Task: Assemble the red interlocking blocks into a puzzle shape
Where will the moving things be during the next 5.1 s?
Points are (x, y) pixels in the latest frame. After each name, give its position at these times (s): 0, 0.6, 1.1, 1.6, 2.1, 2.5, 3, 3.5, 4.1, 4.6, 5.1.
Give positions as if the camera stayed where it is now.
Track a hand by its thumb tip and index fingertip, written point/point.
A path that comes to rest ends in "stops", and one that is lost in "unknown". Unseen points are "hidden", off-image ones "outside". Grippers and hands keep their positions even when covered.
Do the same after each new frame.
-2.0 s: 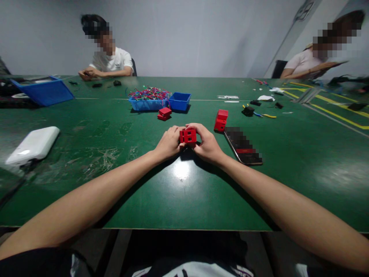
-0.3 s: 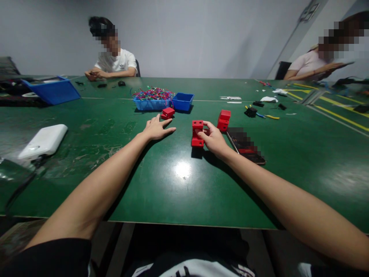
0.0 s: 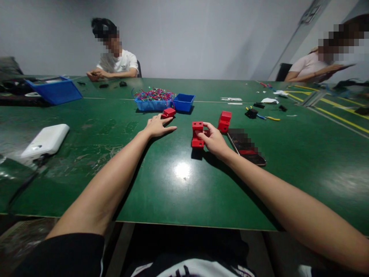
small red notched block: (169, 113) (174, 120) (176, 120) (189, 130) hidden hidden hidden hidden hidden hidden hidden
flat red interlocking block: hidden hidden hidden hidden hidden hidden (201, 131) (202, 129) (207, 124) stops
left hand: (176, 128)/(172, 118) (188, 144)/(181, 139) (178, 126)/(177, 115) (190, 142)/(195, 134) (187, 137)/(193, 129) (189, 152)/(194, 116) (190, 150)/(194, 120) stops
right hand: (196, 132)/(197, 126) (197, 131)/(198, 124) (196, 132)/(197, 125) (194, 134)/(195, 126) (192, 135)/(193, 130) (193, 134)/(194, 129) (197, 128)/(196, 129) (198, 129)/(203, 124) (205, 128)/(209, 124) (203, 130)/(207, 123) (203, 125)/(206, 120)

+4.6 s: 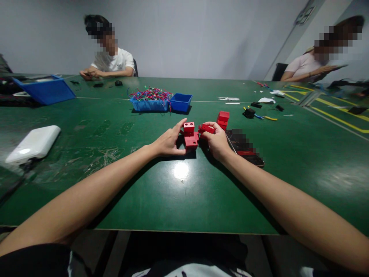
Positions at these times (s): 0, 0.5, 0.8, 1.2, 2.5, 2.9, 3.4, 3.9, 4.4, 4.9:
flat red interlocking block: (206, 129) (203, 129) (204, 129) (206, 129) (204, 126) (205, 126) (206, 129) (204, 129) (203, 130) (200, 134)
right hand: (201, 133)/(204, 125) (200, 127)/(204, 123) (199, 129)/(203, 128) (201, 133)/(207, 126) (200, 127)/(206, 121) (200, 127)/(207, 127) (201, 132)/(208, 127) (196, 133)/(208, 132) (198, 124)/(209, 135) (205, 120)/(201, 133)

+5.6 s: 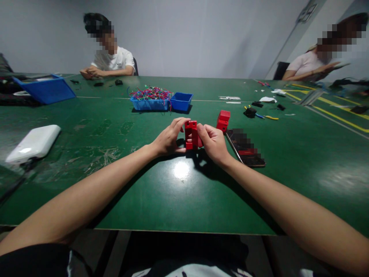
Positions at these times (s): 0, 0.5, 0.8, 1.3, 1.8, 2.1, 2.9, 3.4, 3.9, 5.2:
small red notched block: hidden hidden hidden hidden hidden hidden hidden (200, 133) (206, 124) (202, 129)
right hand: (197, 125)/(200, 140) (194, 126)/(201, 140) (197, 123)/(196, 137) (193, 129)/(200, 140) (190, 133)/(199, 141) (190, 131)/(199, 140) (195, 141)/(191, 132) (195, 139)/(194, 132) (213, 123)/(209, 124) (195, 131)/(205, 125)

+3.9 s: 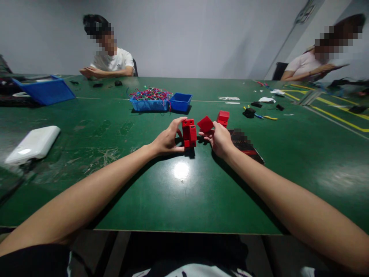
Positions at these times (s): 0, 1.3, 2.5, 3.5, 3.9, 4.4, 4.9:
small red notched block: (205, 125) (202, 129) (204, 131) (201, 132) (202, 129) (204, 129) (205, 126)
right hand: (212, 123)/(208, 124) (194, 132)/(204, 126) (196, 130)/(203, 127) (198, 128)/(203, 124) (195, 132)/(201, 128) (198, 128)/(205, 126) (196, 131)/(196, 125)

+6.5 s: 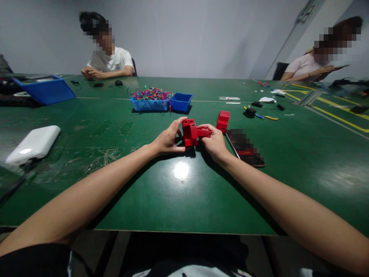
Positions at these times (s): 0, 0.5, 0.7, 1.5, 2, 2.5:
small red notched block: (204, 132) (204, 131) (202, 129) (201, 128) (201, 138) (205, 123)
right hand: (201, 140)/(197, 130) (200, 136)/(201, 129) (198, 134)/(202, 128) (196, 124)/(196, 123) (195, 123)/(191, 126) (197, 127)/(205, 112)

